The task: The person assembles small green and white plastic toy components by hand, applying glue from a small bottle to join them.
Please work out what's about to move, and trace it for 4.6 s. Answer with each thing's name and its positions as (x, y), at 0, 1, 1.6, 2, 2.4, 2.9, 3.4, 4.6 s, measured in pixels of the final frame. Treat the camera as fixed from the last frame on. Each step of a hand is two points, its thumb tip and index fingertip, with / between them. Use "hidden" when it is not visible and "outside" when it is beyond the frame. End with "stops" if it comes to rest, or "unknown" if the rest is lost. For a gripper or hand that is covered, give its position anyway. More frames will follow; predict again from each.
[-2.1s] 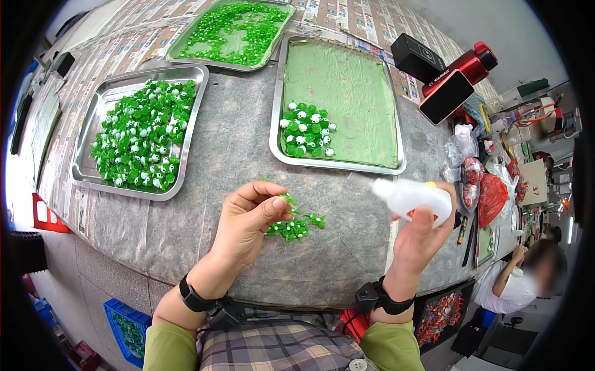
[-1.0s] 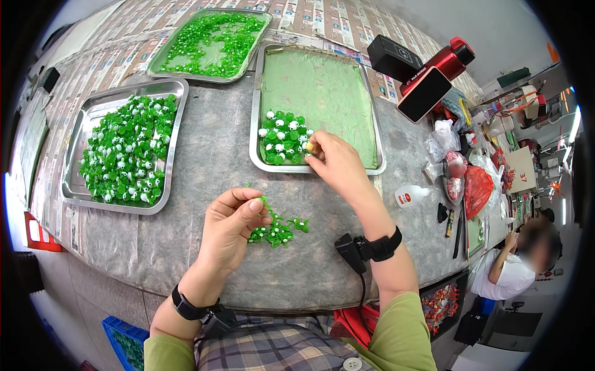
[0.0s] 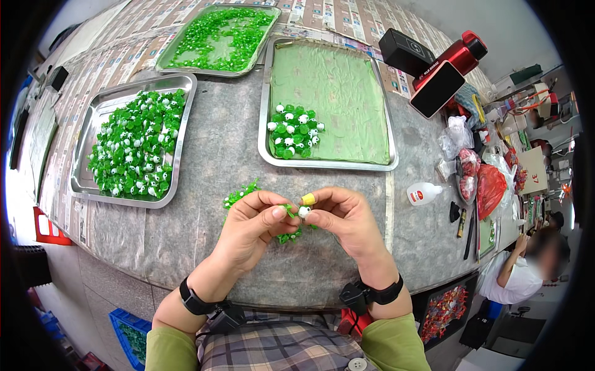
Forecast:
white plastic glue bottle: (423, 193) (423, 193) (423, 193) (423, 193) (423, 193) (423, 193) (424, 187) (360, 218)
small green plastic limb piece: (288, 211) (296, 221) hidden hidden hidden hidden hidden hidden
small green plastic limb piece: hidden hidden hidden (308, 216) (303, 213) (285, 208) stops
left hand: (279, 208)/(283, 203) (294, 226)/(291, 218) (164, 153)/(151, 141) (263, 194)/(261, 178) (281, 204)/(284, 197) (282, 209)/(285, 203) (277, 202)/(282, 193) (277, 205)/(282, 203)
right hand: (310, 218)/(307, 203) (310, 223)/(303, 209) (324, 218)/(328, 209) (321, 218)/(323, 209) (316, 215)/(320, 206) (379, 201)/(387, 190) (417, 190)/(426, 177) (343, 238)/(378, 204)

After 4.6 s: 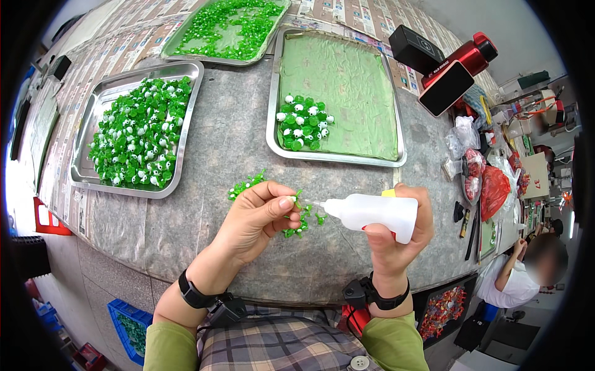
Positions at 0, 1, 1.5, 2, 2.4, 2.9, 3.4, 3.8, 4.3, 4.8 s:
white plastic glue bottle: (374, 214) (375, 213) (437, 172) (432, 188) stops
small green plastic limb piece: (296, 198) (290, 194) (287, 190) (289, 192) (288, 190) (300, 203) (299, 205) (301, 207) (302, 205) (306, 214)
green and white round toy body: (329, 120) (329, 120) (329, 120) (329, 120) (332, 117) (319, 195) (309, 204) (310, 205) (312, 203) (314, 212)
left hand: (285, 198)/(290, 196) (282, 194)/(283, 187) (280, 193)/(282, 184) (280, 191)/(282, 186) (277, 189)/(279, 186) (291, 201)/(296, 196) (290, 202)/(294, 196) (294, 207)/(296, 199) (295, 207)/(295, 199) (301, 218)/(299, 211)
right hand: (355, 234)/(390, 201) (362, 230)/(389, 200) (431, 178)/(439, 162) (444, 171)/(464, 157) (336, 121)/(339, 107) (323, 203)/(316, 177) (319, 207)/(312, 191) (318, 209)/(311, 198) (320, 211)/(319, 197) (321, 217)/(311, 196)

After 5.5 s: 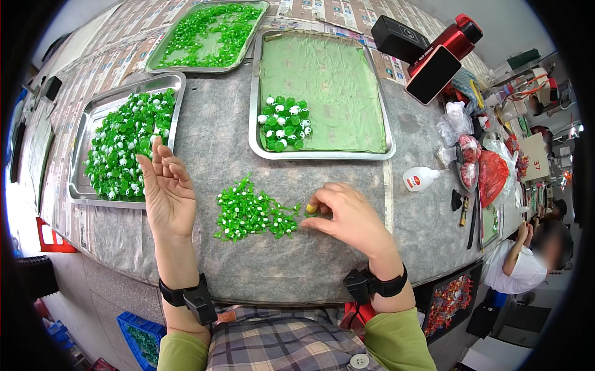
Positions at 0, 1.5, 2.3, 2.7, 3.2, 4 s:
white plastic glue bottle: (420, 178) (426, 166) (360, 211) (362, 209) (376, 209) (415, 168)
left hand: (149, 157)/(161, 143) (265, 197)/(272, 190) (267, 199)/(272, 193) (267, 199)/(273, 195) (268, 200)/(272, 195) (264, 198)/(267, 188)
right hand: (310, 220)/(319, 208) (416, 171)/(422, 155) (333, 234)/(374, 194) (338, 230)/(375, 193) (357, 228)/(386, 193) (415, 179)/(423, 159)

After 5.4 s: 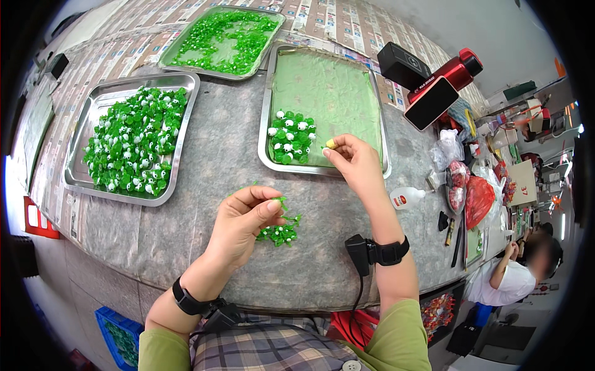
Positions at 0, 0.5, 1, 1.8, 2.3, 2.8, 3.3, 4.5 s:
white plastic glue bottle: (405, 198) (405, 198) (405, 198) (405, 198) (405, 198) (405, 198) (405, 198) (365, 225)
green and white round toy body: (326, 150) (300, 213) (301, 210) (299, 217) hidden hidden hidden hidden
small green plastic limb piece: hidden hidden hidden hidden (294, 219) (309, 211) (273, 204) (283, 208)
right hand: (326, 155)/(331, 150) (305, 219)/(302, 205) (308, 217)/(307, 199) (305, 220)/(296, 207) (302, 216)/(306, 211) (311, 215)/(312, 206) (439, 195)/(450, 187) (340, 248)/(378, 209)

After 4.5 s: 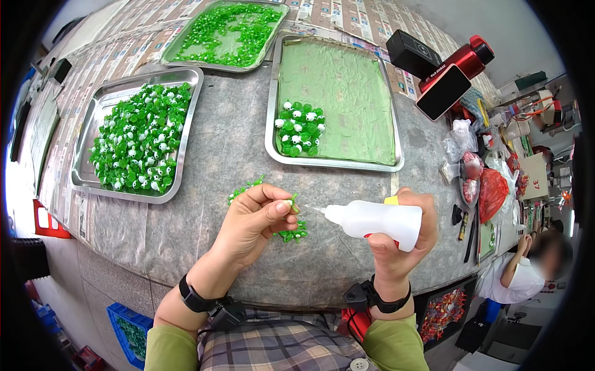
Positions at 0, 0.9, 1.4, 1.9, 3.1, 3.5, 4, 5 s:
white plastic glue bottle: (378, 222) (375, 212) (375, 217) (428, 182) (420, 187) stops
small green plastic limb piece: (293, 202) (293, 200) (288, 199) (285, 197) (283, 191) (299, 212) (296, 207) (303, 218)
green and white round toy body: hidden hidden hidden hidden (303, 132) (311, 211) (311, 205) (311, 217)
left hand: (283, 202)/(286, 198) (281, 201)/(287, 200) (282, 201)/(282, 191) (277, 199)/(278, 190) (271, 193)/(275, 186) (290, 210)/(292, 200) (288, 207)/(287, 199) (301, 223)/(298, 215)
right hand: (352, 246)/(393, 204) (355, 230)/(390, 199) (361, 234)/(389, 205) (428, 193)/(436, 175) (311, 143)/(311, 133) (317, 216)/(312, 200) (318, 213)/(314, 196) (317, 219)/(308, 206)

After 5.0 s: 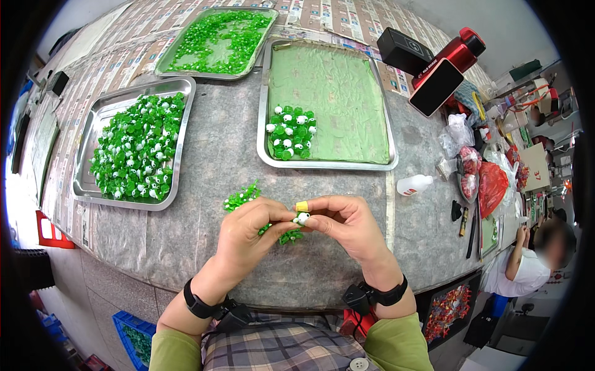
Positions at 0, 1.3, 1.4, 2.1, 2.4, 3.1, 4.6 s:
white plastic glue bottle: (414, 185) (414, 185) (414, 185) (410, 192) (379, 219) (364, 220) (430, 177)
small green plastic limb piece: hidden (274, 197) (277, 197) (282, 204) (283, 207) (284, 205) (274, 197)
left hand: (294, 224)/(290, 217) (269, 198)/(274, 193) (269, 196)/(273, 191) (273, 204)/(276, 198) (274, 205)/(276, 200) (275, 205)/(278, 202) (267, 200)/(268, 192)
right hand: (309, 220)/(300, 207) (441, 185)/(456, 172) (444, 185)/(459, 174) (401, 211)/(412, 182) (365, 243)/(397, 200) (341, 244)/(377, 205) (427, 181)/(433, 167)

